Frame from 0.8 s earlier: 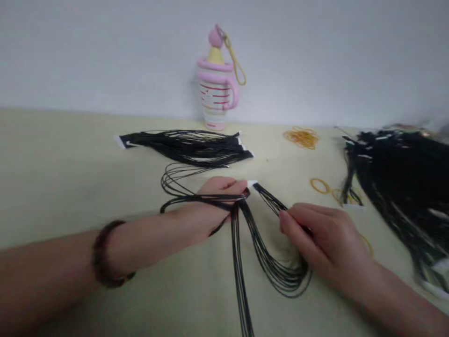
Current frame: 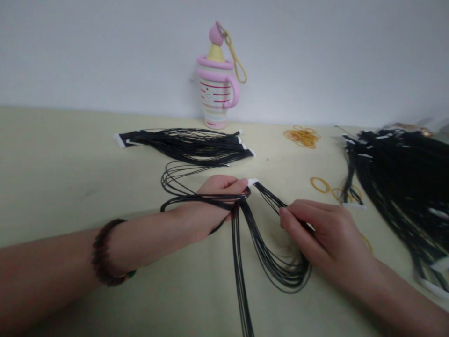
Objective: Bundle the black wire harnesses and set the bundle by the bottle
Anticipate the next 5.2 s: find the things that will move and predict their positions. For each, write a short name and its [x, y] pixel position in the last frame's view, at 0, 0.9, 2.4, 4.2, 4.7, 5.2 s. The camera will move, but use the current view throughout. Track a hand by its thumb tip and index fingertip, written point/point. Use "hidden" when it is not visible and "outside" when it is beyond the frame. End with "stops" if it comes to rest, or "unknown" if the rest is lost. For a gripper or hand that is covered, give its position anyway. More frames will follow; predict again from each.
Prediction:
black wire harness with white connectors: [243, 205] [249, 223] [246, 210] [242, 204] stops
right hand: [282, 216]/[296, 238] [275, 215]/[279, 224] [284, 211]/[282, 215] [243, 225]/[249, 246] unknown

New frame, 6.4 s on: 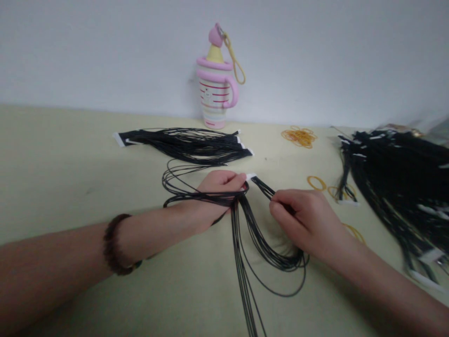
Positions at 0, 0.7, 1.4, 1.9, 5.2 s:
black wire harness with white connectors: [243, 201] [248, 219] [245, 202] [243, 211] [245, 206]
left hand: [251, 176]/[247, 191] [259, 189]/[247, 206] [253, 176]/[247, 192] [253, 179]/[246, 196] unknown
right hand: [273, 204]/[282, 222] [265, 206]/[262, 215] [248, 236]/[242, 230] [245, 219]/[245, 221] [272, 204]/[284, 222]

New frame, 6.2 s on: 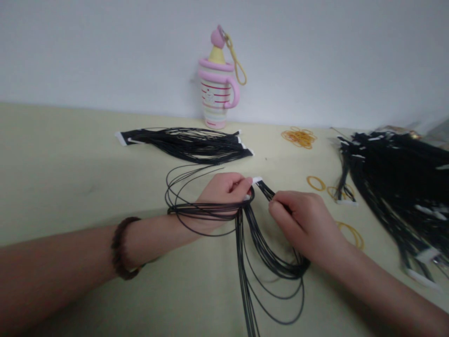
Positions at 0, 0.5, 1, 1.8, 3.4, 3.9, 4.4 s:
black wire harness with white connectors: [247, 209] [247, 211] [248, 213] [249, 215] [242, 196] stops
right hand: [272, 203]/[288, 222] [274, 204]/[290, 224] [277, 199]/[293, 222] [270, 204]/[271, 212] [268, 228]/[255, 222] [252, 240]/[248, 243] [245, 239]/[246, 238]

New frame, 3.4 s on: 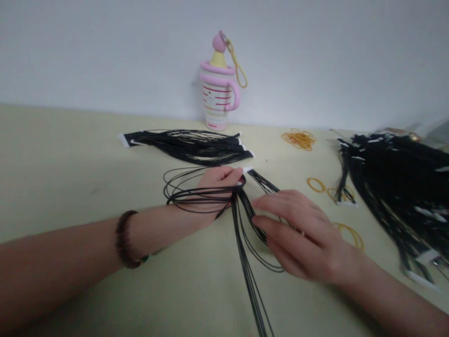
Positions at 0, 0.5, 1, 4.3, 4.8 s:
right hand: [269, 228]/[255, 222] [252, 240]/[248, 243] [246, 239]/[247, 238] [272, 202]/[278, 218] [270, 203]/[279, 218]

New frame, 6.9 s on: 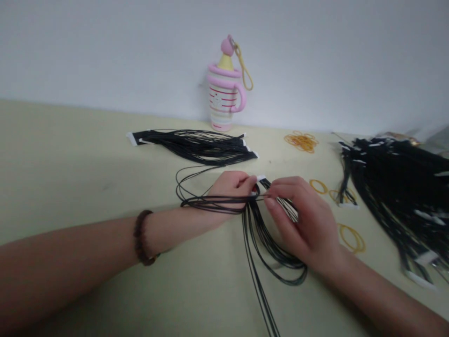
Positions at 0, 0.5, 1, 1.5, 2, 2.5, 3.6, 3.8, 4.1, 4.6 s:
black wire harness with white connectors: [253, 206] [250, 202] [250, 199] [253, 215] stops
left hand: [261, 177]/[255, 193] [258, 177]/[249, 192] [261, 175]/[253, 192] [263, 185]/[254, 200] [264, 187]/[253, 203] stops

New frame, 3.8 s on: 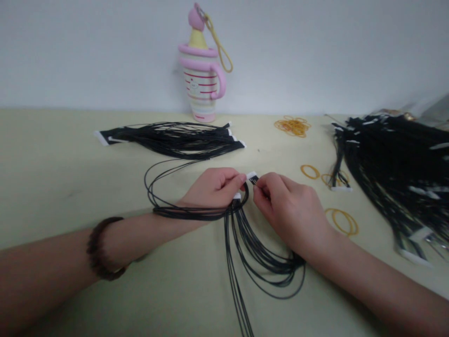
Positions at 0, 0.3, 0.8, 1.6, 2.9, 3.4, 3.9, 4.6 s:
black wire harness with white connectors: [237, 209] [237, 208] [237, 211] [235, 200] stops
left hand: [247, 177]/[238, 195] [247, 176]/[237, 195] [248, 179]/[237, 198] [247, 172]/[239, 190] [248, 174]/[238, 191] [249, 171]/[237, 187] stops
right hand: [263, 190]/[264, 195] [261, 189]/[264, 193] [262, 190]/[263, 195] [252, 204]/[246, 199] [261, 205]/[249, 200] [378, 98]/[339, 131] [263, 198]/[262, 209] [261, 198]/[260, 208]

